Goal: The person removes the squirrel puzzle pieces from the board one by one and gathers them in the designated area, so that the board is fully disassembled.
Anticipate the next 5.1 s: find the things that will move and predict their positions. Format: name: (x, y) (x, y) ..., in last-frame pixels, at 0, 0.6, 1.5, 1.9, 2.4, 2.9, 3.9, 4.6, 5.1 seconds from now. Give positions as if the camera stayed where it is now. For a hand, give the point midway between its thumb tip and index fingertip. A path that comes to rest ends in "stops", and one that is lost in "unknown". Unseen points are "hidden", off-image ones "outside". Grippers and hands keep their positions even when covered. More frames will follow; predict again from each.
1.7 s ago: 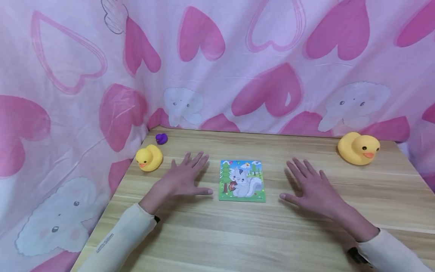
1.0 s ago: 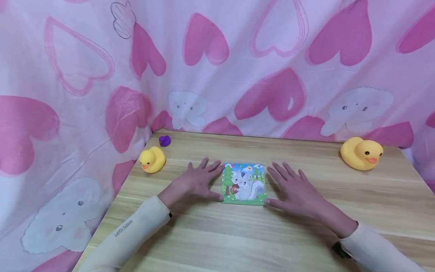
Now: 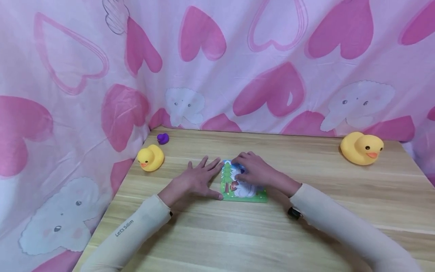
puzzle piece with treetop and ear: (234, 169) (233, 169) (234, 168) (234, 167) (241, 160) (271, 155) (275, 156) stops
right hand: (234, 171) (232, 172) (232, 170) (233, 169) (242, 162) (273, 155) (275, 154) (247, 168) (244, 172)

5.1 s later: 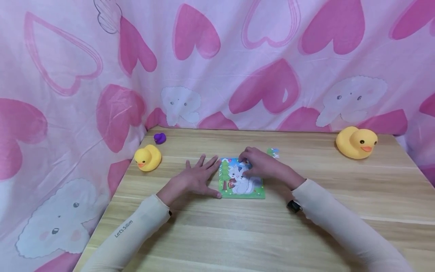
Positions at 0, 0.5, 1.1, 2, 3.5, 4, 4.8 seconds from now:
puzzle piece with blue sky: (242, 166) (242, 166) (243, 165) (256, 157) (289, 154) stops
right hand: (241, 169) (241, 169) (240, 167) (258, 158) (291, 155) (272, 154) (254, 168)

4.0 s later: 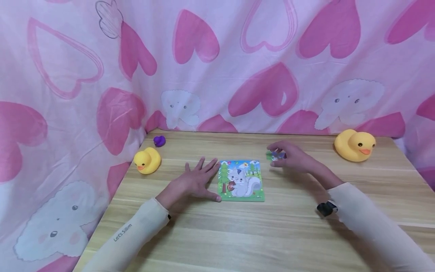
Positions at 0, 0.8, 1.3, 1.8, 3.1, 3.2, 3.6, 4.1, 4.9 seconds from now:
puzzle piece with small trees: (252, 169) (252, 169) (253, 169) (253, 168) (255, 162) (258, 160) (274, 157) (299, 156) (304, 159)
right hand: (271, 157) (253, 170) (253, 171) (253, 170) (258, 163) (260, 162) (278, 157) (303, 157) (309, 160)

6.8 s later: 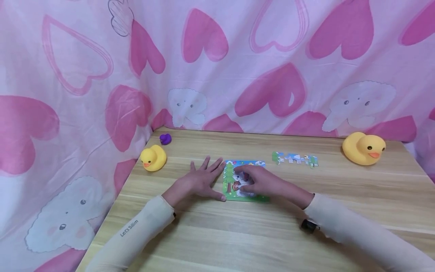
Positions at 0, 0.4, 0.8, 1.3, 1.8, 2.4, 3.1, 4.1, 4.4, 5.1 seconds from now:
puzzle piece with tree and cheek: (237, 178) (237, 178) (236, 177) (236, 177) (237, 177) (237, 175) (248, 170) (281, 170) stops
right hand: (238, 181) (236, 182) (235, 183) (235, 183) (233, 182) (233, 180) (248, 174) (282, 173) (281, 173) (268, 172)

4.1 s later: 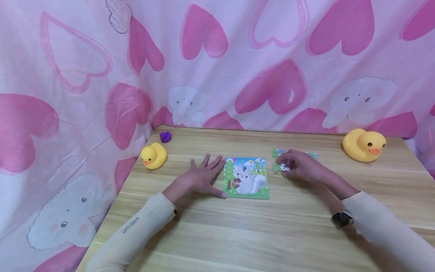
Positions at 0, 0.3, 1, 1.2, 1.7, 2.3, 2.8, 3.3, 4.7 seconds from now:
puzzle piece with squirrel face: (247, 177) (247, 177) (247, 177) (247, 177) (247, 177) (247, 176) (247, 176) (248, 175) (278, 170)
right hand: (282, 170) (281, 170) (268, 170) (259, 172) (247, 178) (247, 177) (247, 177) (246, 177) (282, 170)

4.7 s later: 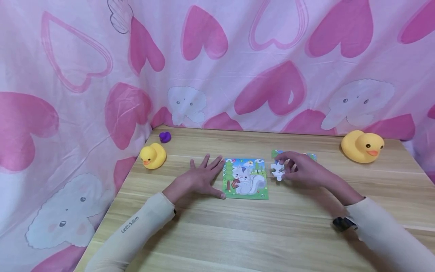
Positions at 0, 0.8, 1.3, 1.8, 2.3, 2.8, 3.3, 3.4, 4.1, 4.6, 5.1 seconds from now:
puzzle piece with squirrel face: (277, 171) (296, 173) (296, 173) (295, 171) (295, 171) (295, 171) (295, 171) (295, 171) (295, 171) (295, 171) hidden
right hand: (281, 170) (299, 173) (298, 172) (291, 170) (264, 178) (255, 182) (255, 181) (256, 181) (256, 179) (256, 179) (259, 176)

